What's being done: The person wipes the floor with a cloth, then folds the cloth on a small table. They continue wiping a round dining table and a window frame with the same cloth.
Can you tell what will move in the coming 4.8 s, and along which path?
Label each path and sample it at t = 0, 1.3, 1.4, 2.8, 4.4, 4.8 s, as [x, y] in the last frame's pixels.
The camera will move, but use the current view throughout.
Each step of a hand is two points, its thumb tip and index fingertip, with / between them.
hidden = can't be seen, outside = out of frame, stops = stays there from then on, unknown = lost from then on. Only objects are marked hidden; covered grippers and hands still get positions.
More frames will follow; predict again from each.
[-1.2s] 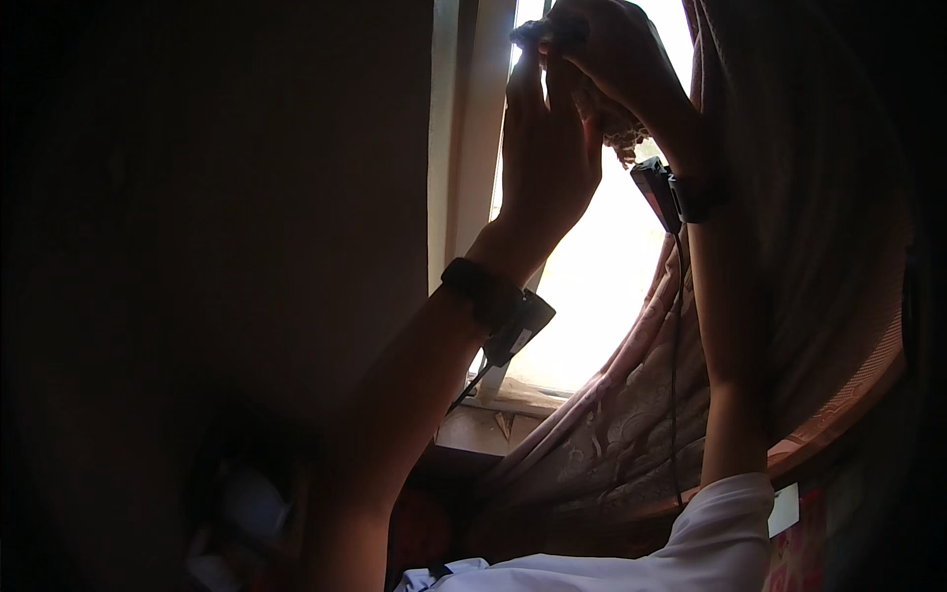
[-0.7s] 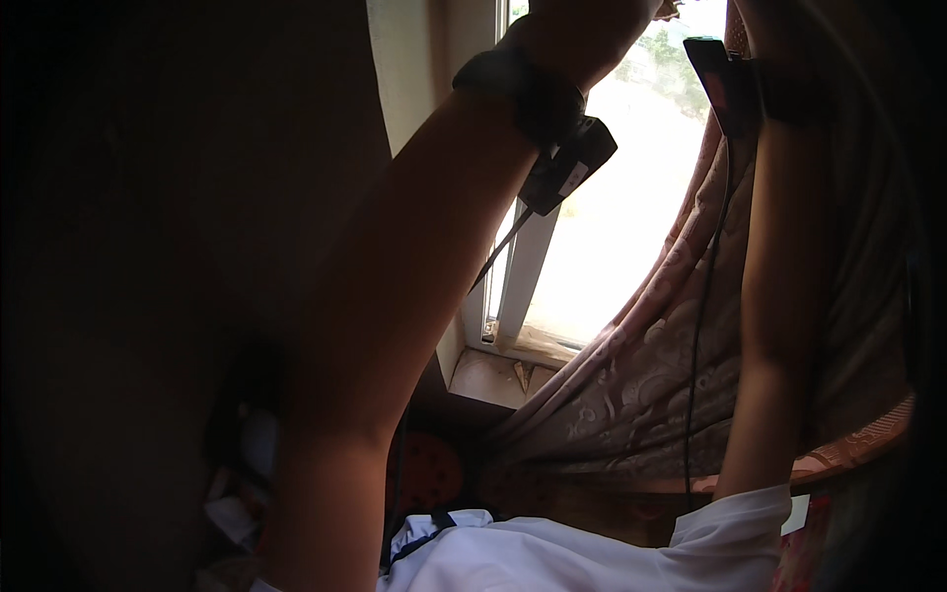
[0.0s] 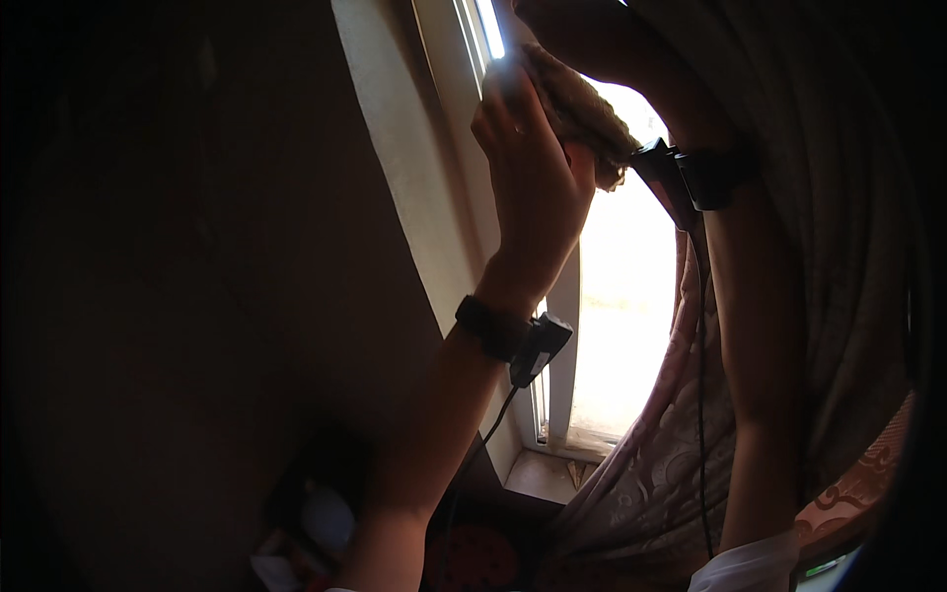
grey-brown cleaning cloth: [577, 112] [583, 281] [590, 285] [568, 394] outside outside
pink patterned curtain: [688, 429] [697, 450] [702, 453] hidden hidden [614, 477]
left hand: [573, 141]/[521, 68] [564, 302]/[570, 266] [550, 314]/[558, 280] [560, 404]/[559, 385] outside/[415, 584] outside
right hand: [534, 13]/[529, 6] [627, 73]/[635, 70] [620, 87]/[628, 84] unknown

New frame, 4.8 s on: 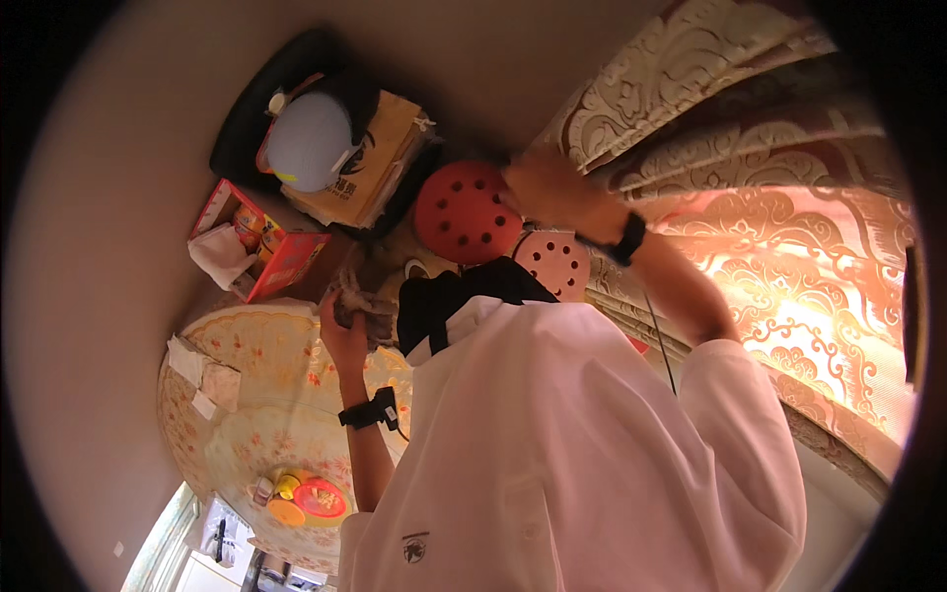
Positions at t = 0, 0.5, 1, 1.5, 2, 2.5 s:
grey-brown cleaning cloth: [363, 303] [363, 305] [397, 348] [446, 380] [506, 340] [552, 402]
pink patterned curtain: [725, 185] [710, 198] [686, 149] [653, 128] [674, 220] [674, 220]
left hand: [355, 313]/[338, 289] [358, 308]/[347, 283] [389, 356]/[371, 335] [440, 382]/[417, 368] [509, 356]/[489, 337] [537, 413]/[517, 391]
right hand: [505, 192]/[520, 187] [525, 208]/[546, 201] [496, 94]/[492, 103] [454, 135]/[451, 134] [511, 341]/[498, 322] [572, 396]/[560, 378]

